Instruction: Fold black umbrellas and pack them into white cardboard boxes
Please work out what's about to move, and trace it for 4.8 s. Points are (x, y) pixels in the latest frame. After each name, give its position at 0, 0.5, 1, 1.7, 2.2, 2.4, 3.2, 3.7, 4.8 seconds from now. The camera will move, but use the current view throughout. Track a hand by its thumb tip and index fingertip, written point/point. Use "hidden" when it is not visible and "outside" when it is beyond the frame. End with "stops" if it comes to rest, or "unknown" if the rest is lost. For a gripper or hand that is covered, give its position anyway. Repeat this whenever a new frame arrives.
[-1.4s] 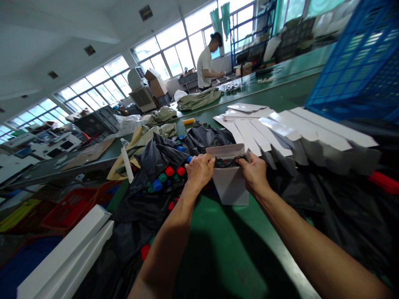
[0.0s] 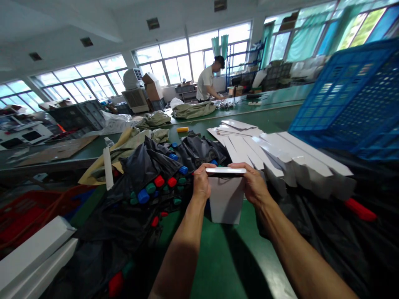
white cardboard box (filled): (226, 194) (226, 193) (225, 194) (225, 193) (225, 192) (225, 191) (223, 184) (220, 178) (202, 183)
right hand: (237, 170)/(233, 165) (230, 170)/(233, 166) (232, 170)/(234, 168) (243, 174)/(237, 169) (236, 171)/(237, 167) (237, 172)/(237, 169) (235, 176)/(235, 172) (228, 174)/(227, 165) (204, 183)/(203, 181)

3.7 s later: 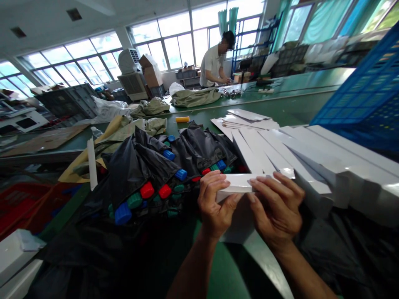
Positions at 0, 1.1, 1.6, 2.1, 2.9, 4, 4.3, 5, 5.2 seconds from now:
white cardboard box (filled): (239, 203) (210, 214) (208, 236) (203, 238) (201, 241) (202, 238) (199, 241) (196, 235) (196, 237)
small white tape dispenser: hidden (289, 206) (258, 206) (248, 209) (247, 217) stops
left hand: (239, 194)/(230, 186) (202, 215)/(194, 218) (191, 232)/(187, 241) (191, 233)/(187, 239) (191, 234)/(186, 238) (190, 234)/(184, 239) (203, 239)/(187, 240) (200, 232)/(196, 236) (201, 233)/(196, 237)
right hand: (252, 195)/(253, 183) (213, 216)/(211, 213) (249, 206)/(265, 204) (246, 218)/(255, 210) (252, 221)/(261, 227) (231, 263)/(236, 268) (214, 250)/(222, 255) (200, 236)/(217, 248) (196, 235)/(216, 248)

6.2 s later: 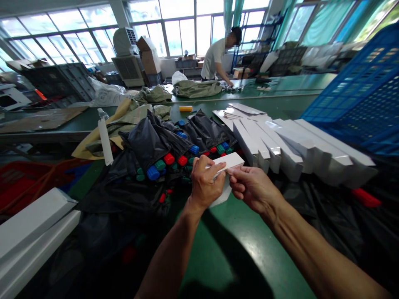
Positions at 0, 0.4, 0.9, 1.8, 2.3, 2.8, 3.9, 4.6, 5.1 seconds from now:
white cardboard box (filled): (223, 174) (220, 175) (222, 178) (224, 190) (149, 213) outside (6, 230) stops
black drawstring umbrella pouch: hidden hidden hidden hidden hidden hidden (109, 271) (147, 255) (227, 233)
left hand: (224, 170)/(227, 164) (221, 170)/(225, 161) (228, 169)/(225, 164) (226, 232)/(192, 195) outside/(81, 289) outside (149, 228)/(151, 213) (146, 192)/(140, 207) (257, 237)/(258, 252)
right hand: (226, 169)/(233, 176) (225, 168)/(227, 177) (221, 178)/(229, 192) unknown

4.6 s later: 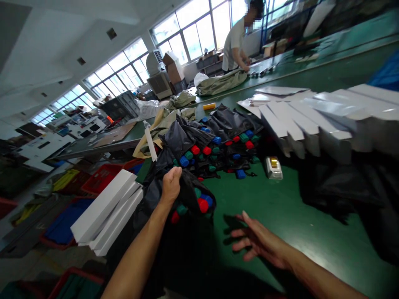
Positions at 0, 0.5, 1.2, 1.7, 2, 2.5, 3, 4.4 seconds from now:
black drawstring umbrella pouch: (184, 208) (245, 201) (238, 200) (242, 219) (243, 214) (243, 205) (241, 200) (241, 207)
left hand: (179, 168)/(177, 179) (266, 199)/(271, 213) (213, 203)/(209, 203) (211, 217)/(205, 217) (213, 212)/(209, 208) (217, 199)/(203, 191) (214, 197)/(201, 188) (249, 239)/(250, 221)
right hand: (242, 212)/(233, 220) (282, 182)/(269, 191) (272, 178)/(268, 191) (273, 190)/(268, 200) (275, 195)/(277, 196) (274, 197)/(282, 203) (271, 193)/(277, 200) (272, 206)/(283, 212)

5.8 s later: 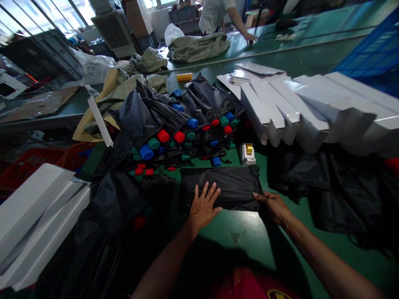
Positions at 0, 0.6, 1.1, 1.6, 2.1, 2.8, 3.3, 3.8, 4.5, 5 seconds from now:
black drawstring umbrella pouch: (221, 189) (218, 187) (221, 187) (217, 185) (217, 185) (216, 186) (215, 181) (221, 188) (224, 192) (223, 189)
left hand: (222, 207)/(222, 189) (193, 187)/(181, 179) (192, 180)/(180, 173) (215, 208)/(215, 197) (199, 191)/(203, 193) (196, 182)/(188, 177) unknown
right hand: (251, 195)/(254, 197) (249, 188)/(254, 192) (246, 178)/(254, 182) (212, 174)/(210, 169) (205, 190)/(210, 170) (212, 193)/(218, 171) (215, 200)/(220, 176) (215, 201)/(217, 175) (256, 203)/(273, 193) (254, 209)/(259, 213)

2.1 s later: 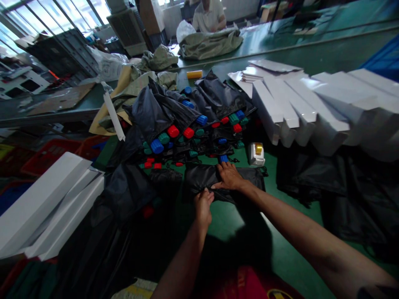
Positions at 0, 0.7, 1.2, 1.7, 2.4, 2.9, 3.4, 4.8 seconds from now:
black drawstring umbrella pouch: (223, 183) (221, 184) (221, 179) (227, 186) (230, 190) (228, 187) (230, 180) (243, 193)
left hand: (205, 188)/(209, 190) (202, 178)/(194, 174) unknown
right hand: (211, 187)/(217, 168) (218, 191)/(224, 169) (221, 197)/(226, 174) (220, 199)/(223, 173) (262, 203)/(280, 194) (260, 209)/(264, 214) (255, 198)/(251, 187) (248, 209)/(246, 178)

